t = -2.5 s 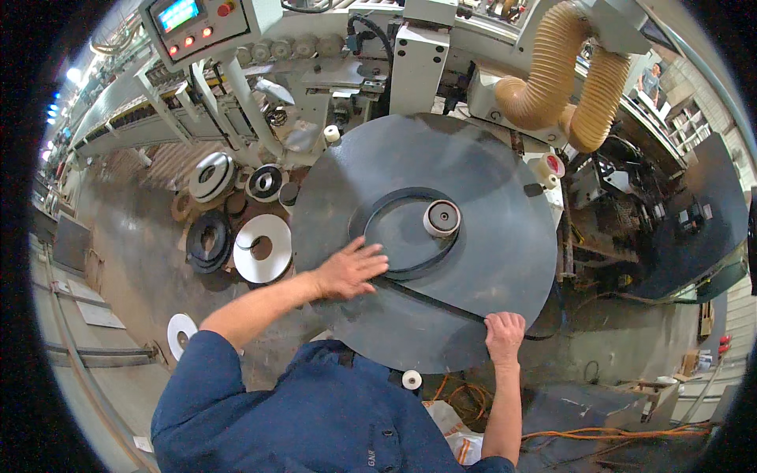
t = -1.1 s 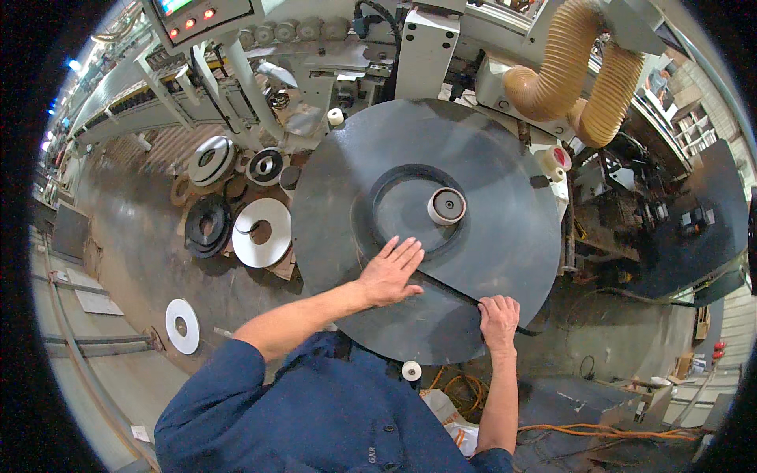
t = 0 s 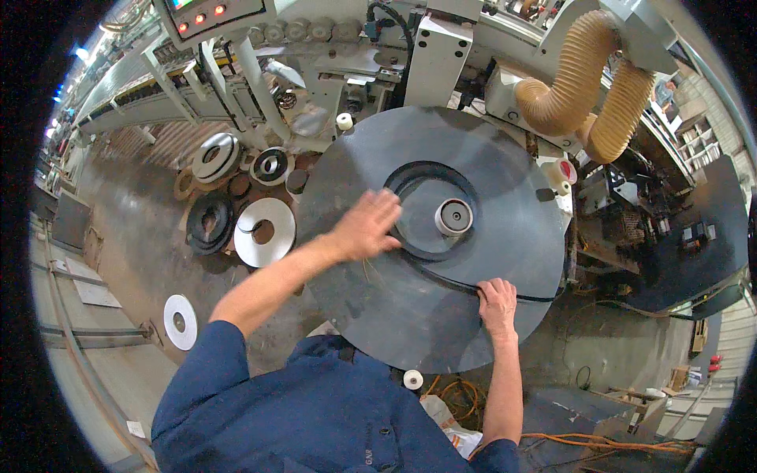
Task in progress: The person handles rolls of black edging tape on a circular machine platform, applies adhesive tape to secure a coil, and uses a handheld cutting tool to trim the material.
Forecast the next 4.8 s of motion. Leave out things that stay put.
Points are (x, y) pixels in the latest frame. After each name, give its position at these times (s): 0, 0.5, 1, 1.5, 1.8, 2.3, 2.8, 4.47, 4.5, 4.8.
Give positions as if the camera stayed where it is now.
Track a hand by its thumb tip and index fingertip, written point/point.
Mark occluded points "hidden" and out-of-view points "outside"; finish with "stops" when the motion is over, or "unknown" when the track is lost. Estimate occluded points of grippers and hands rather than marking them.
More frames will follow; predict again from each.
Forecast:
black edging tape coil: (429, 210) (416, 226) (422, 223) (429, 212) (418, 216) (432, 212) (425, 214) (436, 230) stops
left hand: (395, 245)/(398, 209) (368, 264)/(374, 243) (416, 278)/(421, 260) (424, 274)/(436, 249) (374, 242)/(384, 239) (401, 258)/(412, 248) (409, 264)/(418, 248) (401, 279)/(411, 253) stops
right hand: (481, 292)/(481, 285) (483, 290)/(484, 283) (484, 283)/(484, 276) (477, 276)/(473, 268) (479, 277)/(475, 271) (468, 268)/(472, 255) (459, 262)/(458, 243) (442, 284)/(466, 259) (444, 287)/(469, 261) (418, 290)/(444, 262)

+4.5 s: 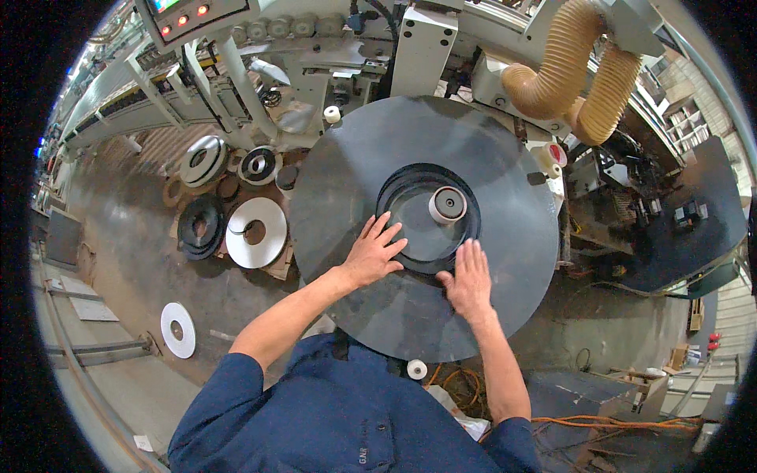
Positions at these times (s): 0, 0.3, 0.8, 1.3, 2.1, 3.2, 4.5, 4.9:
left hand: (398, 269)/(405, 242) (399, 271)/(404, 243) (400, 269)/(403, 238) (406, 270)/(405, 236) (406, 275)/(413, 242) (407, 273)/(413, 243) (414, 278)/(416, 248) (418, 276)/(413, 246)
right hand: (440, 275)/(463, 247) (414, 279)/(438, 250) (439, 262)/(462, 240) (452, 260)/(473, 240) (399, 290)/(425, 269) (396, 276)/(420, 258) (428, 287)/(445, 269) (464, 268)/(466, 246)

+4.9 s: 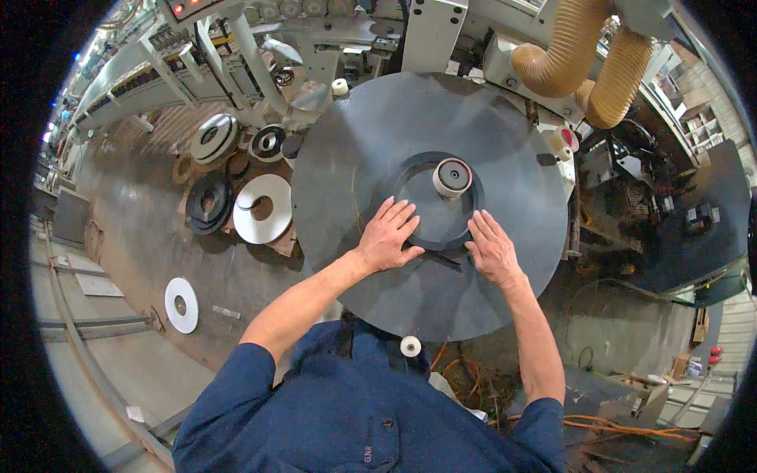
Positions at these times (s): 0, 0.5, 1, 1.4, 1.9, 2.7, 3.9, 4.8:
left hand: (420, 251)/(416, 219) (421, 252)/(417, 218) (421, 255)/(419, 220) (422, 253)/(423, 218) (411, 254)/(416, 220) (406, 244)/(410, 209) (410, 246)/(413, 205) (404, 247)/(407, 224)
right hand: (468, 246)/(472, 224) (469, 250)/(464, 235) (470, 249)/(472, 233) (472, 231)/(490, 205) (471, 234)/(483, 217) (478, 215)/(487, 194) (472, 229)/(487, 212) (407, 256)/(422, 230)

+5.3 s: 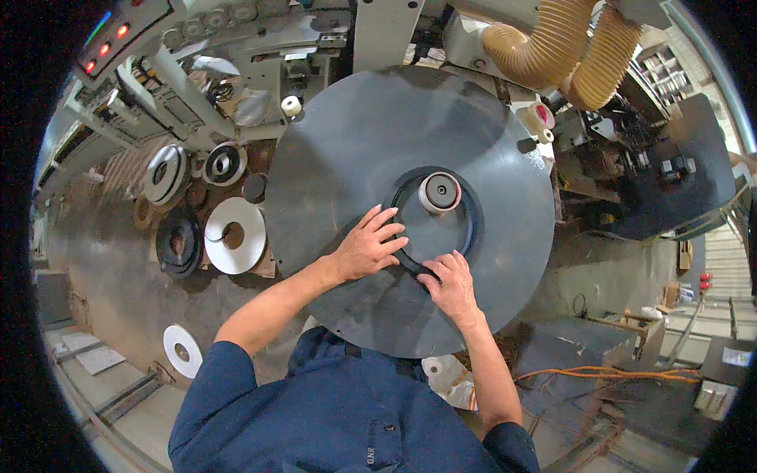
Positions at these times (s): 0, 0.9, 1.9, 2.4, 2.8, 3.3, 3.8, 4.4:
left hand: (395, 264)/(405, 242) (403, 270)/(406, 246) (421, 272)/(429, 256) stops
right hand: (424, 278)/(427, 265) (436, 276)/(438, 260) (486, 294)/(487, 291) (562, 322)/(569, 314) (455, 281)/(459, 279) (538, 302)/(550, 284) (466, 286)/(470, 283) (511, 282)/(515, 280)

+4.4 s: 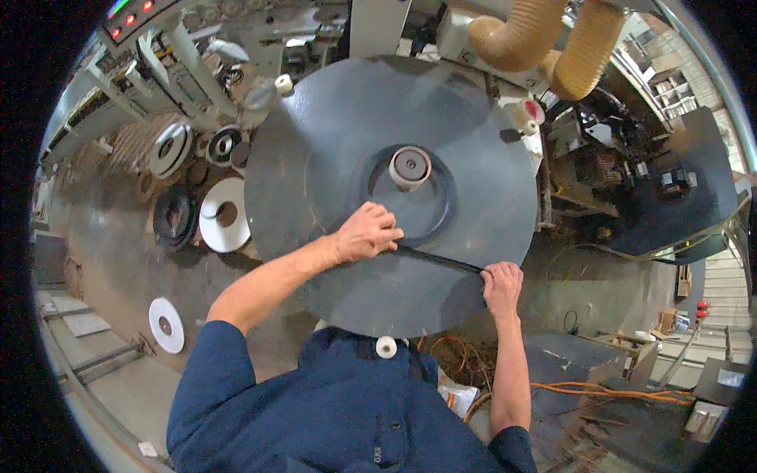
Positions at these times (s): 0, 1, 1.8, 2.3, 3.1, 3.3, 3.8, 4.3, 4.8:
black edging tape coil: (408, 196) (404, 192) (400, 192) (400, 192) (397, 188) (386, 192) (398, 192) (393, 186) (404, 187)
left hand: (392, 250)/(399, 237) (376, 242)/(384, 232) (367, 236)/(377, 225) (364, 234)/(371, 225) (371, 237)/(379, 227) (356, 227)/(362, 218) (368, 226)/(376, 219) (360, 225)/(368, 216) (387, 234)/(384, 217)
right hand: (486, 272)/(489, 270) (404, 248)/(404, 234) (396, 245)/(393, 233) (380, 242)/(380, 229) (394, 243)/(389, 228) (417, 237)/(407, 223) (426, 234)/(417, 222) (423, 233)/(414, 220) (402, 232)/(401, 218)

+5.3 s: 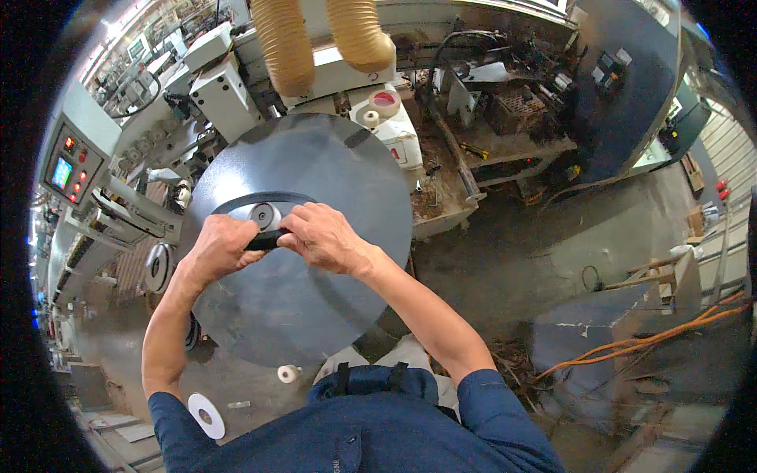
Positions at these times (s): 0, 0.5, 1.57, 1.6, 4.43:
black edging tape coil: (267, 219) (442, 281) (526, 235) (526, 229) (483, 252)
left hand: (266, 249)/(248, 240) (435, 296)/(416, 286) (532, 246)/(516, 256) (531, 241)/(516, 252) (490, 255)/(499, 255)
right hand: (284, 243)/(286, 229) (468, 267)/(467, 272) (530, 228)/(529, 228) (530, 223)/(528, 222) (677, 181)/(685, 198)

